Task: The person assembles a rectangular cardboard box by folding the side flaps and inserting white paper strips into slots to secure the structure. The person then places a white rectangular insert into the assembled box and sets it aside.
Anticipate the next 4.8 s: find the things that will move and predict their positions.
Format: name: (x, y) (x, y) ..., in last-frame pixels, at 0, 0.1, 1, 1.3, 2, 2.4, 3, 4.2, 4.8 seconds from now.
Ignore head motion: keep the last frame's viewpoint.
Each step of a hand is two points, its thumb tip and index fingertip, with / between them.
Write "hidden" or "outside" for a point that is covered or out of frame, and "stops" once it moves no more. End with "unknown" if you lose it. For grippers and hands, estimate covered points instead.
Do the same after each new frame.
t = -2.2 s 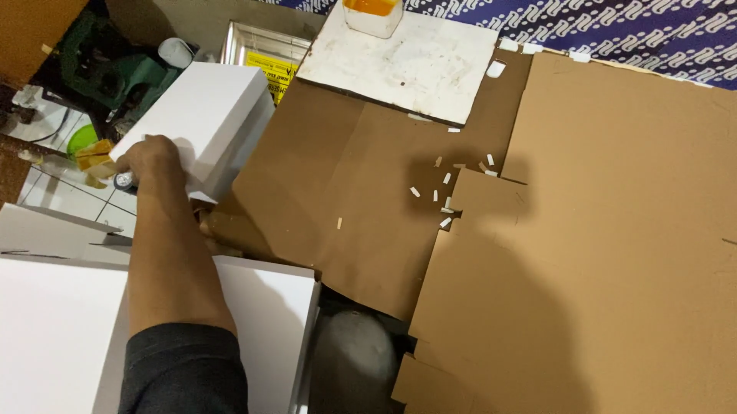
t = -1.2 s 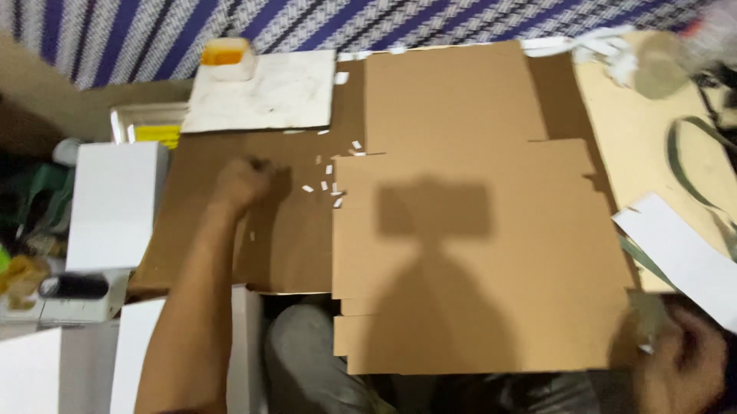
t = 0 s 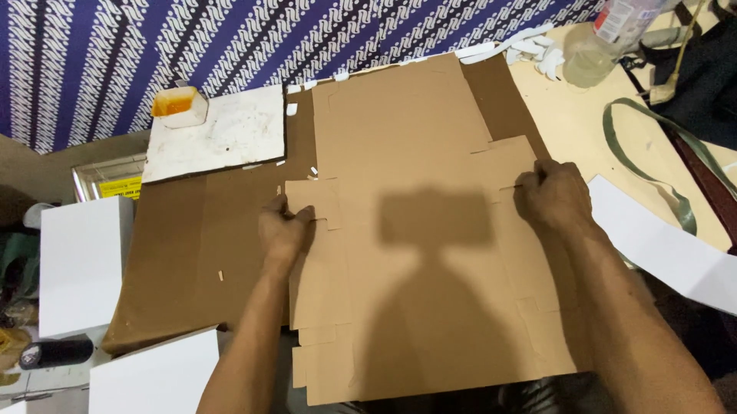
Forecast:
brown and white die-cut box blank: (417, 224) (414, 220) (413, 219) (416, 215) (420, 216) (417, 199) (423, 199) (421, 205) (427, 201)
left hand: (307, 210)/(287, 203) (310, 209)/(292, 205) (367, 201)/(338, 184) (368, 203)/(358, 206) (334, 171)/(331, 178) (322, 203)/(314, 195) (335, 368)/(303, 366) (399, 365)/(398, 338) (398, 374)/(375, 365)
right hand: (531, 180)/(533, 179) (526, 177)/(532, 171) (459, 180)/(474, 170) (464, 180)/(476, 167) (484, 161)/(490, 153) (515, 198)/(514, 178) (581, 346)/(609, 317) (497, 354)/(508, 327) (521, 346)/(540, 343)

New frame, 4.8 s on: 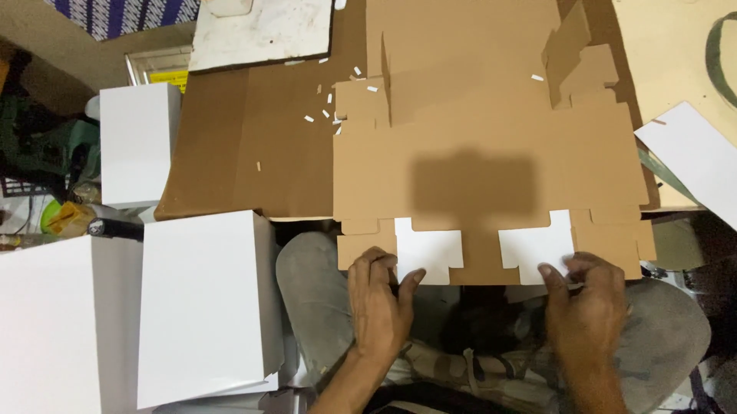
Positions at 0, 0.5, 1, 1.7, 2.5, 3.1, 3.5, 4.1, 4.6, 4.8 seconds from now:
left hand: (416, 274)/(395, 262) (407, 273)/(404, 281) (411, 275)/(400, 270) (410, 278)/(407, 273) (393, 271)/(393, 255) (417, 282)/(401, 246) (363, 266)/(336, 241) (444, 284)/(430, 222) (446, 187)/(414, 203) (441, 148)/(410, 149)
right hand: (545, 270)/(567, 270) (545, 273)/(570, 262) (544, 271)/(572, 259) (560, 266)/(582, 255) (655, 284)/(645, 275) (617, 272)/(611, 268) (562, 287)/(614, 245) (564, 285)/(602, 235) (563, 209)/(568, 188) (550, 162)/(558, 145)

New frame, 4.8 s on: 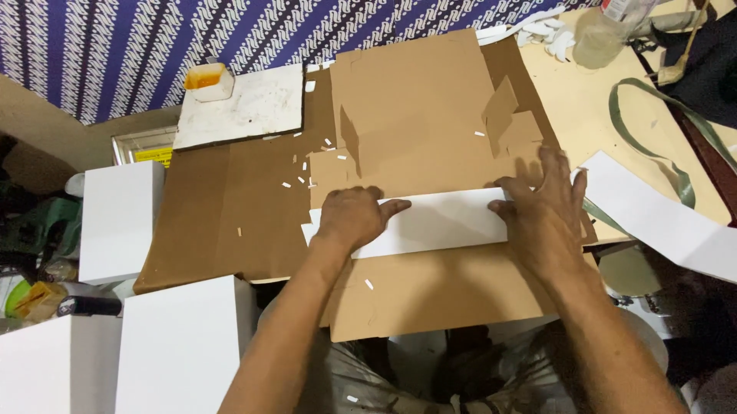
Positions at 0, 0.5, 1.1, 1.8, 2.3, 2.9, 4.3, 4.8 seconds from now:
brown and white die-cut box blank: (428, 167) (423, 171) (422, 173) (420, 187) (421, 185) (425, 183) (414, 195) (396, 199)
left hand: (404, 201)/(379, 203) (342, 246)/(267, 240) (366, 251)/(358, 212) (366, 265)/(366, 237) (360, 268)/(369, 246) (335, 236)/(346, 217) (473, 150)/(487, 146) (461, 167)/(473, 165)
right hand: (497, 206)/(501, 192) (489, 244)/(555, 206) (501, 247)/(505, 225) (518, 258)/(518, 241) (515, 258)/(507, 240) (519, 231)/(526, 252) (517, 215)/(504, 231) (514, 224)/(506, 233)

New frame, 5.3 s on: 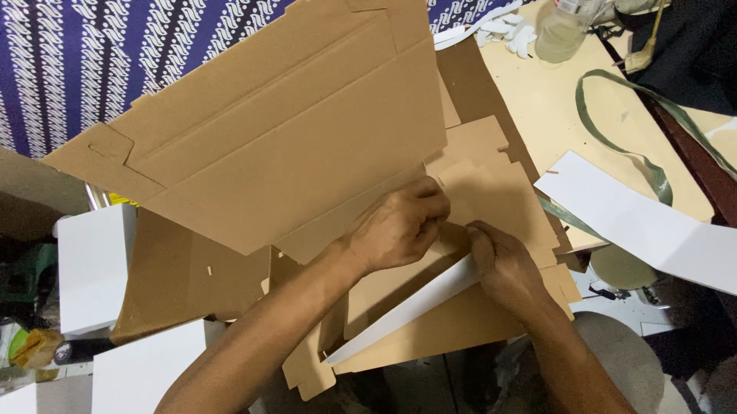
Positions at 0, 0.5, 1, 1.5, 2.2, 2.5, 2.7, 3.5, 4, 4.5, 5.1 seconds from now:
brown and white die-cut box blank: (357, 232) (359, 231) (370, 222) (381, 216) (376, 220) (372, 221) (373, 222) (376, 234) (379, 234) (364, 237) (368, 224)
left hand: (427, 224)/(438, 223) (432, 233)/(434, 230) (446, 231)/(467, 206) (449, 243)/(482, 189) (441, 250)/(462, 226) (443, 231)/(444, 238) (454, 228)/(465, 229) (458, 213)/(476, 207) (447, 217)/(472, 206) (300, 294)/(261, 266) (312, 264)/(289, 230)
right hand: (476, 240)/(474, 246) (482, 230)/(469, 246) (482, 220)/(468, 239) (468, 228)/(463, 233) (478, 225)/(486, 249) (474, 223)/(473, 202) (480, 224)/(485, 219) (479, 193)/(493, 209) (496, 205)/(499, 221) (491, 208)/(491, 195) (470, 224)/(477, 199)

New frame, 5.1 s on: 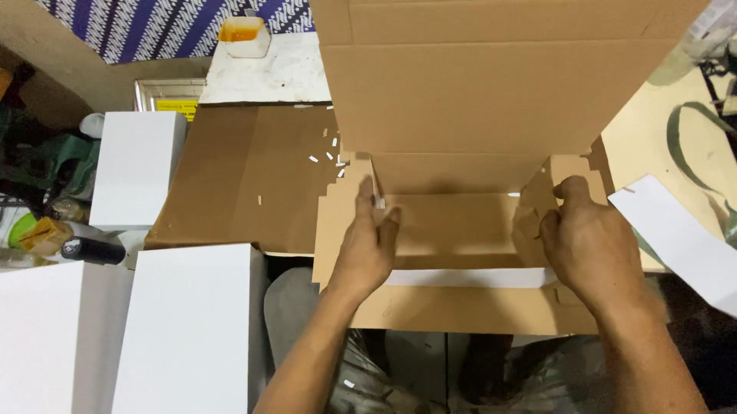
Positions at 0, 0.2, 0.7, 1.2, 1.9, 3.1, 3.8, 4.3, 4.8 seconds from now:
brown and white die-cut box blank: (451, 192) (452, 194) (452, 193) (452, 190) (457, 193) (452, 194) (456, 194) (485, 186) (474, 188)
left hand: (394, 215)/(368, 179) (382, 220)/(370, 173) (388, 218)/(376, 179) (386, 220)/(372, 180) (376, 226)/(380, 239) (392, 263)/(377, 234) (377, 214)/(369, 196) (402, 212)/(388, 172) (361, 203)/(346, 203)
right hand: (554, 216)/(563, 195) (555, 221)/(562, 176) (554, 223)/(555, 183) (376, 200)/(383, 209) (392, 192)/(396, 205) (385, 229)/(392, 236) (555, 205)/(558, 181) (608, 199)/(585, 185) (636, 234)/(630, 226)

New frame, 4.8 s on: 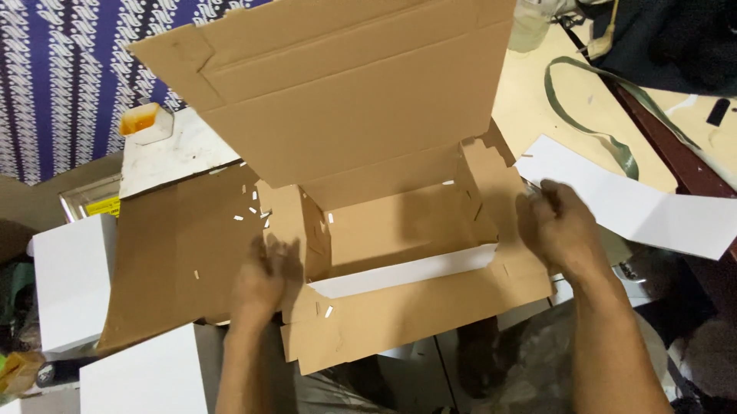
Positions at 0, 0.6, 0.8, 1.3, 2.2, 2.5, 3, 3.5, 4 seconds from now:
brown and white die-cut box blank: (389, 195) (391, 191) (393, 195) (371, 196) stops
left hand: (282, 243)/(275, 246) (283, 253)/(261, 239) (279, 258)/(263, 241) (280, 257)/(284, 242) (302, 235)/(282, 211) (300, 229)/(284, 213) (289, 222)/(258, 200) (490, 307)/(489, 291) (489, 292)/(486, 274)
right hand: (535, 197)/(535, 189) (523, 198)/(538, 181) (520, 205)/(535, 184) (541, 195)/(543, 168) (470, 223)/(469, 185) (487, 221)/(491, 171) (486, 212)/(485, 181) (503, 214)/(490, 220) (491, 212)/(479, 201)

